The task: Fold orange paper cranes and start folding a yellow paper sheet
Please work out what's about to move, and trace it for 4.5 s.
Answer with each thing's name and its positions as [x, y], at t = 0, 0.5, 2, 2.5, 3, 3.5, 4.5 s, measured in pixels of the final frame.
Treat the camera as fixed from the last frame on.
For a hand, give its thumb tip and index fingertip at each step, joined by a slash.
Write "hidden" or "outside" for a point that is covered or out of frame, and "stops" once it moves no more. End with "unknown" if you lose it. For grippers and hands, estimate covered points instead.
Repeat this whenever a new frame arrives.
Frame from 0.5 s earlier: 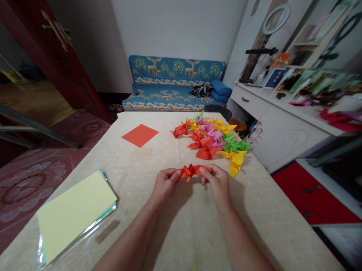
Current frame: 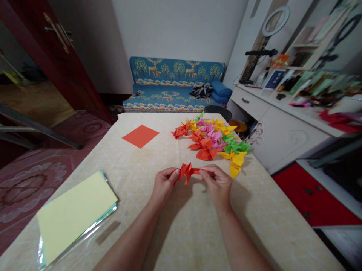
left hand: [181, 169]/[183, 179] [182, 171]/[184, 178] [184, 175]/[179, 184] [186, 180]/[182, 188] [181, 177]/[182, 164] [184, 178]/[190, 176] [180, 169]/[174, 164]
right hand: [202, 170]/[201, 171] [197, 180]/[191, 179] [204, 170]/[203, 166] [203, 170]/[202, 167] [201, 173]/[199, 171] [200, 175]/[198, 175] [210, 173]/[210, 171]

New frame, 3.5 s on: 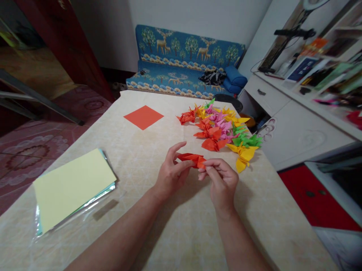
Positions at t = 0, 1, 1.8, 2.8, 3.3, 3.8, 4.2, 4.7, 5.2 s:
orange paper crane: [194, 160] [190, 159] [192, 159] [197, 151] [198, 151] [198, 156] stops
orange paper crane: [184, 119] [184, 119] [184, 119] [184, 119] [185, 118] [175, 124] [194, 154] [192, 160] [188, 161]
left hand: [189, 166]/[195, 165] [186, 156]/[179, 150] [186, 158]/[181, 153] [180, 134]/[179, 129] [182, 115]/[177, 119] [175, 123]/[174, 127] [190, 153]/[190, 154] [185, 161]/[186, 160] [180, 157]/[181, 157]
right hand: [208, 165]/[206, 165] [218, 164]/[218, 162] [213, 164]/[213, 162] [208, 159]/[207, 158] [206, 158]/[204, 158] [216, 155]/[216, 152] [197, 163]/[205, 153] [198, 165]/[198, 161] [202, 164]/[203, 161]

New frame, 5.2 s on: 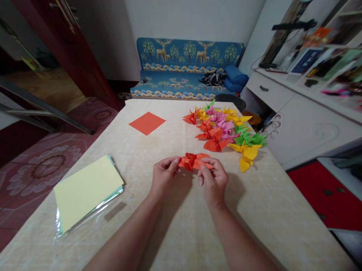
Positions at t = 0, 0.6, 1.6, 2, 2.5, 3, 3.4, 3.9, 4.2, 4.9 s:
orange paper crane: [189, 163] [189, 163] [191, 164] [190, 163] [191, 165] [191, 170] [192, 180] [194, 181] [194, 182] [189, 174]
left hand: [181, 159]/[183, 160] [178, 158]/[179, 157] [182, 161]/[184, 160] [181, 159]/[182, 159] [184, 162]/[186, 162] [187, 165]/[187, 170] [191, 170]/[193, 174] [196, 173]/[197, 179] [195, 174]/[197, 179] [188, 171]/[190, 172]
right hand: [202, 165]/[203, 162] [207, 165]/[207, 165] [205, 166]/[205, 165] [206, 165]/[207, 164] [203, 165]/[203, 164] [198, 173]/[196, 159] [196, 168]/[194, 175] [196, 168]/[191, 168] [197, 166]/[192, 168] [209, 162]/[206, 163]

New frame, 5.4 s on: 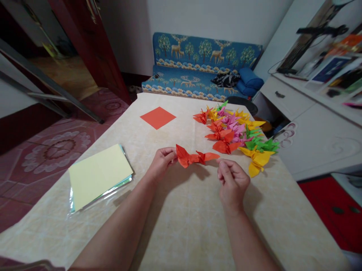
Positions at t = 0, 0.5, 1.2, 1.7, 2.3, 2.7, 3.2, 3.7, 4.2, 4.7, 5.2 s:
orange paper crane: [183, 157] [178, 148] [177, 143] stops
left hand: [180, 154]/[182, 158] [173, 145]/[175, 148] [180, 147]/[181, 144] [201, 164]/[203, 160] [199, 164]/[204, 162] [199, 163]/[203, 165] [201, 163]/[205, 166] [201, 164]/[205, 168] [200, 161]/[203, 164] [199, 161]/[202, 163] [197, 163]/[202, 166]
right hand: [222, 162]/[219, 162] [224, 161]/[224, 156] [216, 159]/[215, 154] [208, 163]/[211, 151] [205, 166]/[203, 162] [201, 167]/[200, 163] [200, 168]/[201, 167] [199, 169]/[200, 167] [201, 168]/[202, 167] [201, 166]/[203, 166] [206, 163]/[203, 171]

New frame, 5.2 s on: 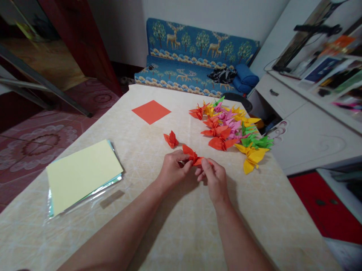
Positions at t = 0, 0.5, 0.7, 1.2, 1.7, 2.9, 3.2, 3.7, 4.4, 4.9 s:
orange paper crane: [194, 157] [196, 159] [197, 160] [197, 161] [198, 161] [199, 163] [202, 160] [198, 157] [201, 159] [202, 159]
left hand: [193, 161]/[197, 163] [194, 162]/[197, 163] [194, 163]/[198, 164] [198, 163]/[196, 169] [198, 161]/[199, 169] [194, 160]/[194, 155] [197, 163]/[193, 163] [193, 157]/[199, 158] [196, 164]/[200, 160] [196, 163]/[201, 162]
right hand: [202, 160]/[199, 169] [204, 160]/[203, 170] [202, 161]/[202, 171] [200, 161]/[200, 171] [203, 161]/[200, 171] [202, 164]/[201, 165] [206, 163]/[206, 162] [203, 166]/[202, 164] stops

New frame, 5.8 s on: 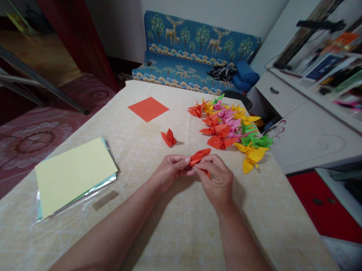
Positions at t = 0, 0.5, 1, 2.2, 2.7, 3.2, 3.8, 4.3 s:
orange paper crane: [198, 158] [191, 150] [196, 160] [194, 162] stops
left hand: [192, 160]/[197, 163] [186, 151]/[190, 152] [191, 155]/[194, 156] [188, 157]/[185, 160] [185, 156]/[183, 159] [185, 156]/[184, 159] stops
right hand: [199, 167]/[194, 168] [199, 164]/[206, 151] [209, 161]/[207, 158] [207, 159]/[208, 158] [211, 158]/[213, 157] [210, 159]/[211, 158] [210, 159]/[211, 158] [207, 160]/[207, 161]

